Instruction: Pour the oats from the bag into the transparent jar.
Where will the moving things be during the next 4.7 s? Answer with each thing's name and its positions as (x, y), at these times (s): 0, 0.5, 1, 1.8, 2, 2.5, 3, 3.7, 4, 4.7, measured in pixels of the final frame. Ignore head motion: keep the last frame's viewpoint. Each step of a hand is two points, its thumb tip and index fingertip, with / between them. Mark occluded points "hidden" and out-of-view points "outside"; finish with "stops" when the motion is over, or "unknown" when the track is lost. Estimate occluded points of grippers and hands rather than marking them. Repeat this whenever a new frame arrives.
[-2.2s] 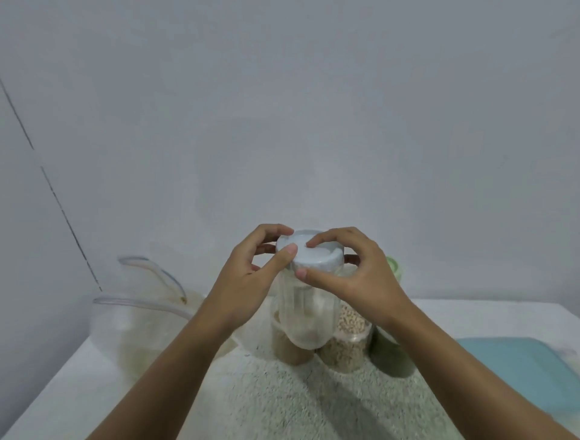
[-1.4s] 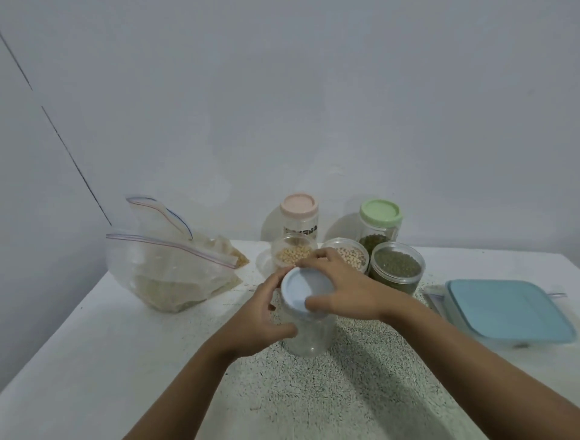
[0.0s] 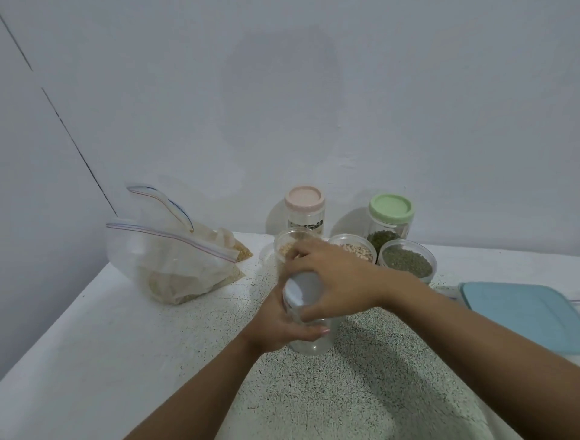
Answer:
transparent plastic jar: (308, 324) (309, 324) (309, 323) (310, 334) (310, 317) (327, 319) (350, 323) (353, 316) stops
pale blue-white round jar lid: (306, 290) (306, 290) (305, 291) (298, 283) (311, 275) (380, 333) (390, 360) (397, 358) stops
left hand: (322, 327)/(321, 267) (322, 327)/(309, 274) (321, 325)/(314, 267) (316, 328)/(314, 275) (322, 325)/(317, 278) (341, 336)/(325, 283) (379, 342)/(337, 281) (305, 303)/(298, 283) (183, 267)/(189, 268) (153, 241)/(164, 226)
right hand: (288, 310)/(281, 289) (295, 318)/(272, 297) (286, 312)/(270, 284) (277, 301)/(279, 271) (291, 284)/(283, 259) (374, 305)/(365, 302) (390, 350)/(374, 330) (367, 257)/(362, 256) (263, 258)/(259, 254) (181, 250)/(188, 230)

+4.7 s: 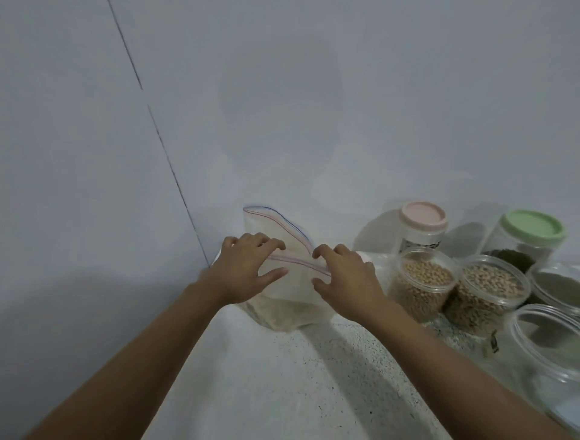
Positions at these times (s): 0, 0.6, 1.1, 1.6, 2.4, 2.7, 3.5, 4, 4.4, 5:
zip bag of pale oats: (285, 292) (285, 284) (319, 320) (400, 366) (416, 367) (392, 344) (391, 347) (397, 345) (403, 337) (396, 336)
zip bag of golden-brown grains: (275, 229) (275, 229) (275, 229) (275, 229) (275, 229) (275, 229) (275, 229) (275, 229) (287, 248) (301, 246)
left hand: (287, 267)/(283, 249) (289, 263)/(277, 273) (333, 239)/(336, 258) (410, 288)/(417, 302) (401, 337)/(394, 345) (320, 314)/(314, 327) (348, 289)/(351, 287) (361, 280)/(362, 268) (373, 266)/(390, 253) (324, 265)/(329, 265)
right hand: (312, 276)/(314, 254) (316, 262)/(317, 263) (356, 227)/(354, 221) (405, 275)/(405, 273) (436, 316)/(442, 333) (447, 303)/(452, 314) (357, 254)/(390, 286) (386, 248)/(391, 267) (384, 234)/(385, 235) (387, 255)/(397, 238)

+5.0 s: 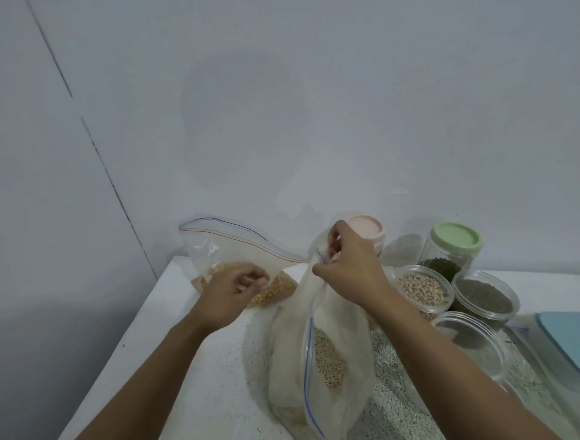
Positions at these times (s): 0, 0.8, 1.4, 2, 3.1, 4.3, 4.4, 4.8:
zip bag of pale oats: (322, 349) (295, 340) (295, 340) (295, 340) (324, 374) (374, 340) (373, 337) (375, 328)
zip bag of golden-brown grains: (240, 261) (236, 260) (210, 283) (220, 309) (238, 320) stops
left hand: (264, 280)/(270, 280) (182, 231)/(177, 234) (146, 231)/(155, 244) (183, 280)/(174, 281) (326, 307)/(329, 314) (311, 254)/(314, 259) stops
right hand: (321, 268)/(329, 252) (273, 227)/(284, 228) (263, 235)/(273, 241) (272, 272)/(272, 271) (306, 277)/(338, 278) (368, 227)/(373, 245) (370, 228)/(372, 245) (376, 226)/(377, 239)

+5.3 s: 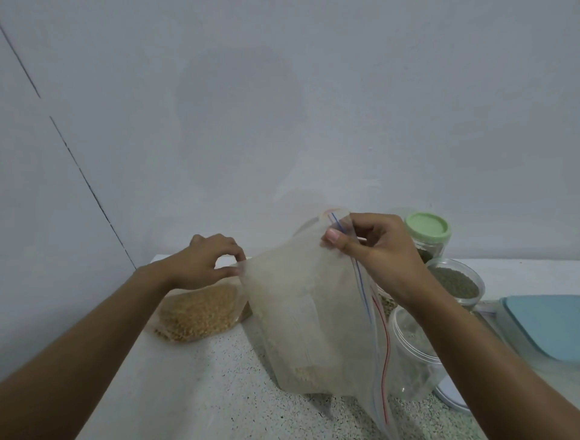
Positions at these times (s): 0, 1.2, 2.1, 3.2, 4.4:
zip bag of pale oats: (317, 318) (316, 318) (312, 215) (399, 218) (442, 238)
left hand: (249, 268)/(244, 269) (232, 268)/(234, 268) (194, 134)/(206, 132) (258, 112)/(277, 113) (290, 98)/(311, 103)
right hand: (330, 231)/(329, 241) (337, 232)/(332, 246) (393, 79)/(379, 95) (492, 115)/(488, 128) (534, 149)/(528, 160)

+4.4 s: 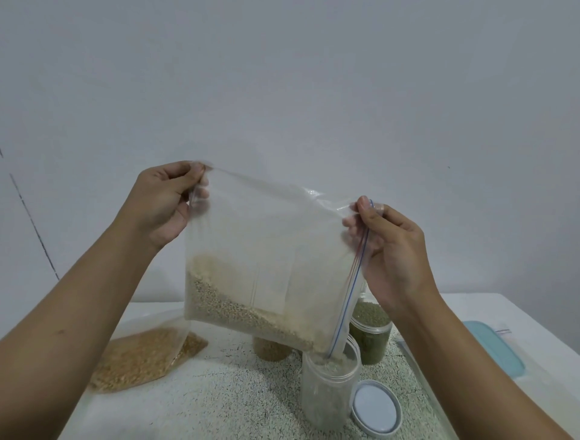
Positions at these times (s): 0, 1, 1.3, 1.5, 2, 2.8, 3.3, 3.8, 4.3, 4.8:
zip bag of pale oats: (274, 263) (277, 258) (277, 259) (277, 258) (278, 253) (282, 254) (284, 249) (279, 248) (275, 245) (271, 237)
left hand: (204, 168)/(214, 173) (212, 165)/(223, 169) (212, 163)/(222, 165) (213, 160)/(224, 162) (214, 155)/(225, 158) (216, 158)/(228, 158) (218, 155)/(230, 156) (212, 150)/(224, 151) (209, 145)/(220, 148) (207, 136)/(217, 138)
right hand: (358, 205)/(355, 212) (364, 207)/(363, 213) (365, 206)/(365, 212) (367, 205)/(365, 207) (366, 203)/(368, 208) (370, 200)/(367, 206) (374, 198)/(370, 203) (371, 194)/(368, 200) (367, 192)/(364, 197) (362, 186)/(360, 192)

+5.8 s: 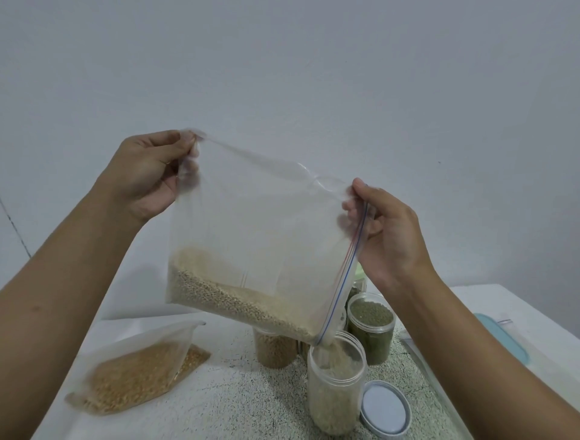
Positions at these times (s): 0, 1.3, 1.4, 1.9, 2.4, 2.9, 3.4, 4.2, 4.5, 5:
zip bag of pale oats: (265, 240) (272, 246) (275, 247) (281, 244) (275, 240) (270, 243) (280, 250) (277, 241) (272, 239) (273, 244)
left hand: (195, 140)/(204, 142) (204, 143)/(214, 145) (207, 146)/(218, 145) (215, 146)/(228, 148) (209, 142)/(220, 143) (203, 142)/(215, 143) (214, 148)/(226, 149) (213, 141)/(226, 142) (209, 136)/(222, 136) (209, 138)/(221, 140)
right hand: (351, 187)/(351, 191) (364, 193)/(363, 198) (366, 193)/(365, 198) (369, 193)/(368, 198) (363, 192)/(362, 196) (358, 194)/(359, 200) (370, 199)/(372, 204) (367, 192)/(368, 197) (361, 189)/(363, 195) (363, 195)/(366, 202)

